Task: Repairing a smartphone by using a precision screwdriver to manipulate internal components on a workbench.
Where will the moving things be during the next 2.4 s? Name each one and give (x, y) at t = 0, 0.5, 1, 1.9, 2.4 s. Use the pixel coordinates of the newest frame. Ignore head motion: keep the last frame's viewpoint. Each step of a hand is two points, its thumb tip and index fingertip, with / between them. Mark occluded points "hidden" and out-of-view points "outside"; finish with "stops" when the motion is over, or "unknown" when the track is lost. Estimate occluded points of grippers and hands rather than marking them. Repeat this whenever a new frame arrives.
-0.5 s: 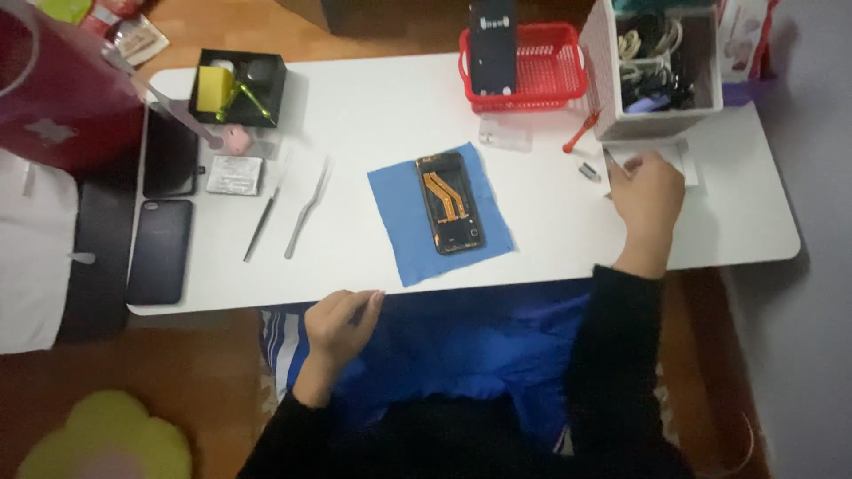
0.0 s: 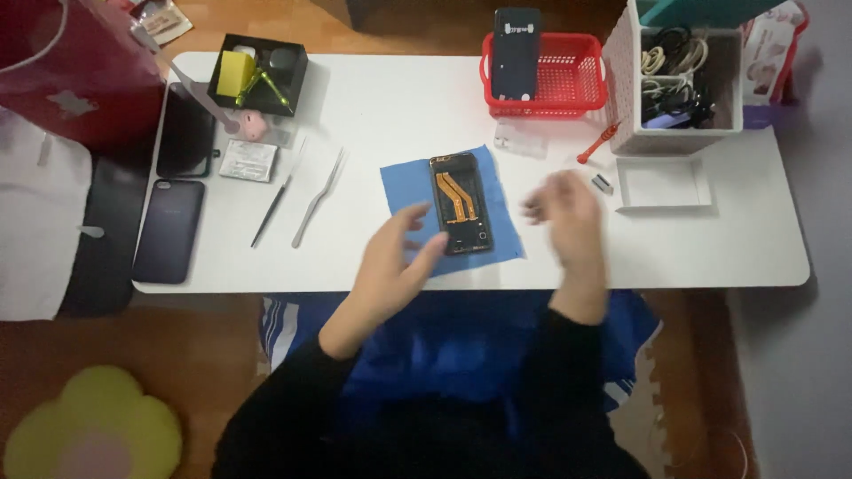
opened black smartphone with orange flex cables: (461, 202) (461, 202) (462, 204) (468, 151) (465, 164)
thin silver metal tool: (574, 183) (504, 190) (504, 188) (531, 196) (515, 212)
left hand: (445, 235)/(427, 205) (458, 223)/(440, 204) (452, 205)/(432, 196) (465, 119)/(499, 140) (460, 140)/(471, 152)
right hand: (550, 181)/(542, 188) (492, 191)/(490, 210) (494, 190)/(493, 206) (552, 188)/(522, 198) (521, 207)/(492, 197)

